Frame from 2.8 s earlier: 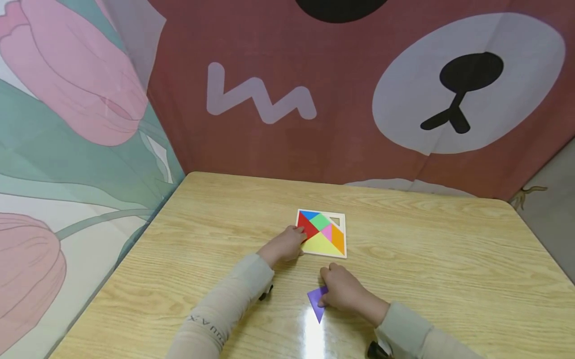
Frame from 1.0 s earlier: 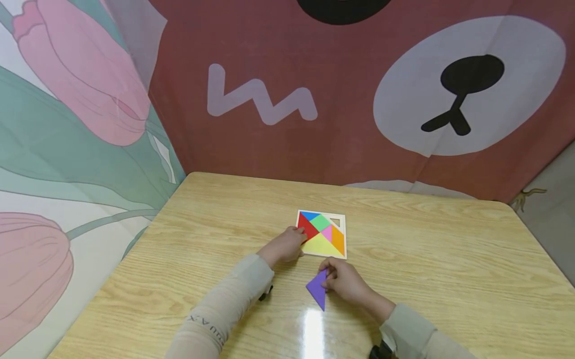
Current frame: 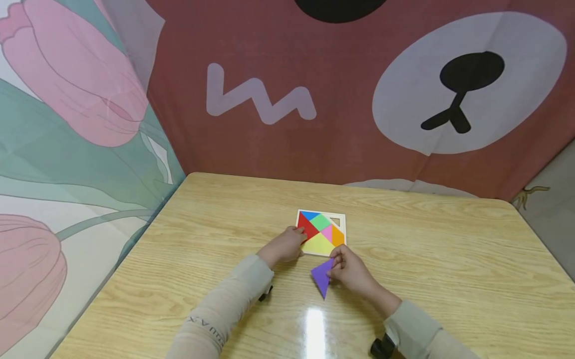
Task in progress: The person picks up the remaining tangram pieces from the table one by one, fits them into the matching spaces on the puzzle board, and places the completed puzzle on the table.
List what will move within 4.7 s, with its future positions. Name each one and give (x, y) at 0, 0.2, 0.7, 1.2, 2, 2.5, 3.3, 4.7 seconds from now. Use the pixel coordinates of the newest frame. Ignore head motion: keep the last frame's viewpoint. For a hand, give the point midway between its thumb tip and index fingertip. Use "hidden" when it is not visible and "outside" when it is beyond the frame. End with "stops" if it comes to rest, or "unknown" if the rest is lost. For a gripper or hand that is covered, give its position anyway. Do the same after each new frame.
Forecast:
purple triangle tangram piece: (323, 276) (323, 274) (327, 266) (330, 259) (336, 248) (339, 239) (340, 232) (346, 222)
right hand: (333, 267) (334, 265) (335, 261) (340, 256) (343, 248) (348, 240) (350, 233) (355, 226)

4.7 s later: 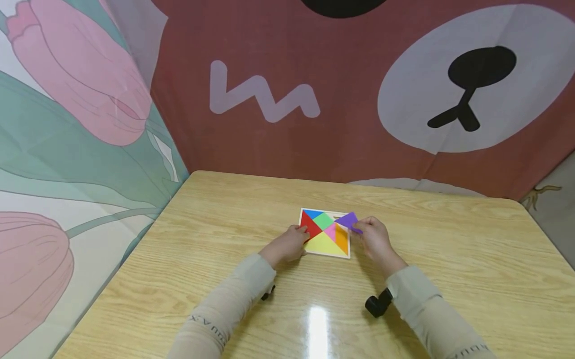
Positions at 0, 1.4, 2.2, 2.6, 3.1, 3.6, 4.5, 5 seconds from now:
right hand: (359, 226) (356, 215) (353, 215) (349, 215) stops

